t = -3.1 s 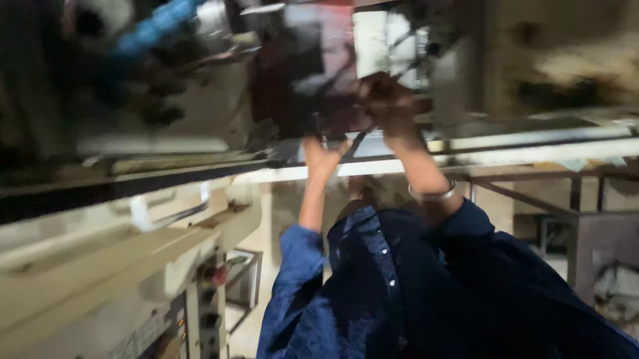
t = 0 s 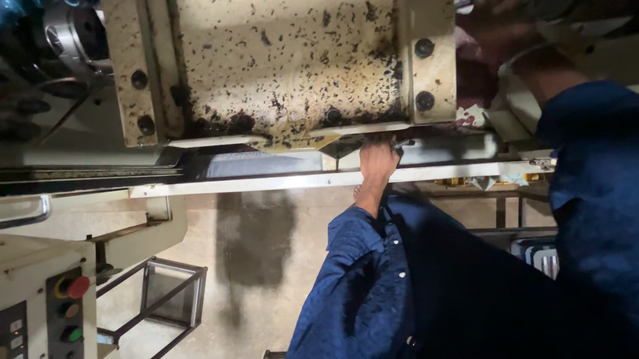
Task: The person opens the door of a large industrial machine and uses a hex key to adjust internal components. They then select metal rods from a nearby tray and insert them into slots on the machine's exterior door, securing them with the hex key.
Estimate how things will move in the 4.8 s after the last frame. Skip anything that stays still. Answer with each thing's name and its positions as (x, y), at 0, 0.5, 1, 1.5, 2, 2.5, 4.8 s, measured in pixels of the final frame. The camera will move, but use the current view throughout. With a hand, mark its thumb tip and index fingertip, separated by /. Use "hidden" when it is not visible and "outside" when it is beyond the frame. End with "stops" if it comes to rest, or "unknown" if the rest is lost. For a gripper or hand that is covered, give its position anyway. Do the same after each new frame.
steel rod with machined tip: (401, 145) (394, 142) (391, 139) (388, 139) hidden hidden hidden
left hand: (395, 146)/(392, 135) (391, 136)/(388, 129) (392, 136)/(384, 137) (390, 140)/(380, 135) (393, 142)/(385, 140) (390, 167)/(381, 162) (138, 286)/(86, 287)

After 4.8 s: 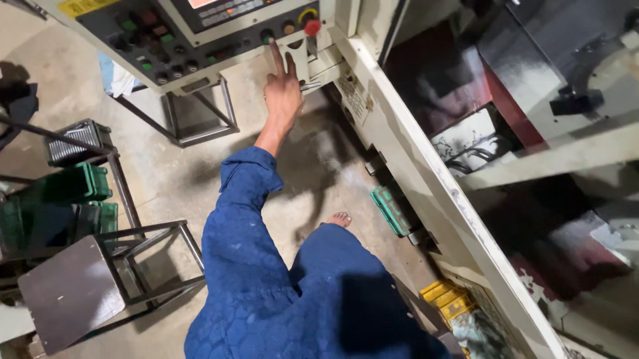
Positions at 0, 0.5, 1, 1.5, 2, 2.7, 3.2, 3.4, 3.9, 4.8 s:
cream sliding machine door with red warning labels: (371, 22) (371, 22) outside (423, 19) (459, 54) (436, 102) stops
cream sliding machine door with yellow warning label: outside outside outside outside (616, 282) (568, 278) stops
steel rod with machined tip: hidden (356, 62) outside (435, 82) (486, 160) (425, 252) outside (407, 332) outside outside
steel rod with machined tip: hidden hidden outside (574, 310) (520, 235) (402, 273) outside (410, 341) outside outside
left hand: (290, 87)/(285, 45) (355, 52)/(345, 18) outside (455, 81)/(458, 86) (510, 166)/(519, 165) (424, 266)/(426, 260) (389, 254)/(392, 251) (373, 260)/(374, 257) outside outside

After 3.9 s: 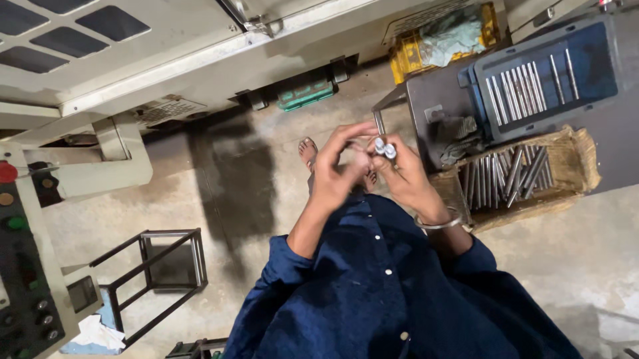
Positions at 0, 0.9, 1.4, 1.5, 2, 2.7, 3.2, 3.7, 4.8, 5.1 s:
steel rod with machined tip: (380, 148) (394, 183) (401, 175) (405, 175) (431, 194) (423, 183) (385, 178) (375, 178) (366, 185) (368, 191)
steel rod with machined tip: (390, 153) (407, 188) (411, 173) (414, 172) (438, 197) (431, 181) (405, 170) (394, 179) (385, 188) (389, 192)
small flat metal snap gauge: (434, 114) (434, 114) (434, 114) (434, 114) (434, 114) (370, 139) (380, 167) (371, 174) (361, 183) (353, 176)
left hand: (363, 162)/(363, 135) (404, 197)/(404, 176) (402, 142)/(406, 129) (402, 139)/(406, 131) (435, 103)/(389, 92) (371, 128)/(374, 130) (392, 147)/(394, 141) (381, 153)/(382, 145) (377, 156)/(377, 150) (365, 145)/(366, 144)
right hand: (374, 161)/(372, 153) (384, 200)/(377, 186) (402, 174)/(385, 173) (407, 170)/(387, 169) (429, 193)/(418, 189) (424, 181)/(417, 190) (388, 177)/(388, 179) (376, 176)/(383, 179) (369, 185)/(369, 196) (374, 193)/(375, 195)

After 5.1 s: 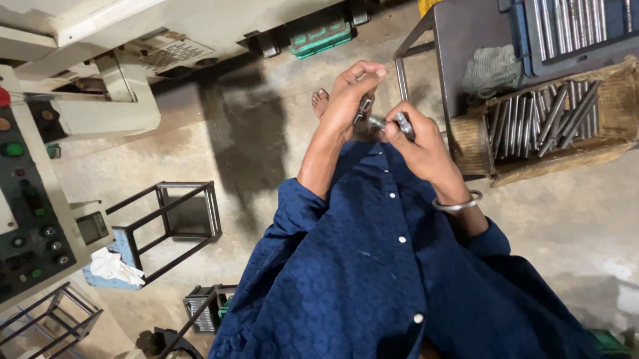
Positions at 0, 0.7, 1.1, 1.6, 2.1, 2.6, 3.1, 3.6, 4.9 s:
steel rod with machined tip: (379, 124) (378, 126) (393, 104) (393, 113) (398, 122) (395, 120) (404, 116) (444, 105) hidden
steel rod with machined tip: (404, 126) (408, 131) (394, 127) (379, 123) (379, 124) (378, 128) (386, 119) (427, 109) hidden
small flat metal snap gauge: (363, 108) (368, 108) (363, 107) (372, 118) (365, 113) (372, 122) (382, 112) (382, 80) hidden
left hand: (380, 74)/(381, 73) (380, 77)/(379, 72) (378, 74)/(381, 79) (394, 86)/(393, 82) (387, 78)/(386, 74) (397, 90)/(394, 82) (411, 82)/(408, 78) (392, 49)/(390, 57) (477, 29)/(466, 33)
right hand: (386, 126)/(388, 130) (385, 123)/(385, 134) (394, 110)/(390, 119) (376, 121)/(386, 125) (383, 125)/(391, 130) (380, 122)/(388, 128) (389, 115)/(390, 121) (439, 103)/(423, 115) outside

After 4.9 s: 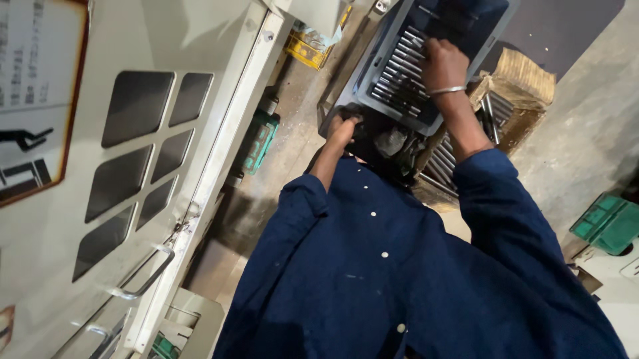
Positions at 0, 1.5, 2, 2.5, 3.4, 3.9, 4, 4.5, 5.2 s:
grey striped cloth rag: (394, 145) (394, 145) (394, 145) (400, 144) (374, 242) (270, 337) (252, 356) (278, 330) (324, 257)
left hand: (361, 110)/(355, 108) (355, 103)/(355, 106) (363, 112)/(339, 95) (392, 132)/(378, 119) (315, 207)/(338, 199) (271, 246)/(286, 227) (259, 255)/(274, 235) (285, 264)/(300, 245) (219, 246)/(228, 229)
right hand: (418, 50)/(419, 37) (433, 28)/(435, 3) (468, 54)/(471, 42) (434, 139)/(431, 132) (381, 198)/(378, 183) (298, 272)/(286, 266) (291, 286)/(285, 286) (310, 257)/(294, 233) (297, 155)/(295, 136)

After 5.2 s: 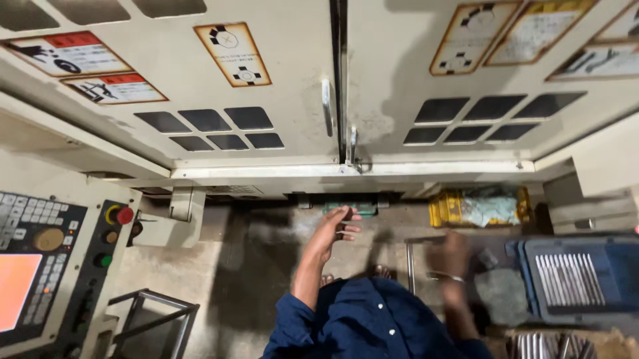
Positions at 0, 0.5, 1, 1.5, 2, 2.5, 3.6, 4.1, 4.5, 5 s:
left hand: (344, 208)/(354, 210) (341, 156)/(317, 134) (356, 109)/(326, 82) (347, 118)/(342, 117) (347, 120)/(341, 117) (348, 119)/(341, 116) (341, 116)/(336, 115) (345, 121)/(338, 118) (351, 127)/(343, 122) (357, 128)/(347, 121)
right hand: (429, 239)/(445, 228) (348, 167)/(358, 133) (334, 140)/(340, 123) (338, 136)/(341, 128) (338, 138)/(342, 130) (338, 137)/(341, 130) (333, 141)/(336, 130) (336, 141)/(338, 132) (342, 142)/(347, 136) (346, 139)/(350, 135)

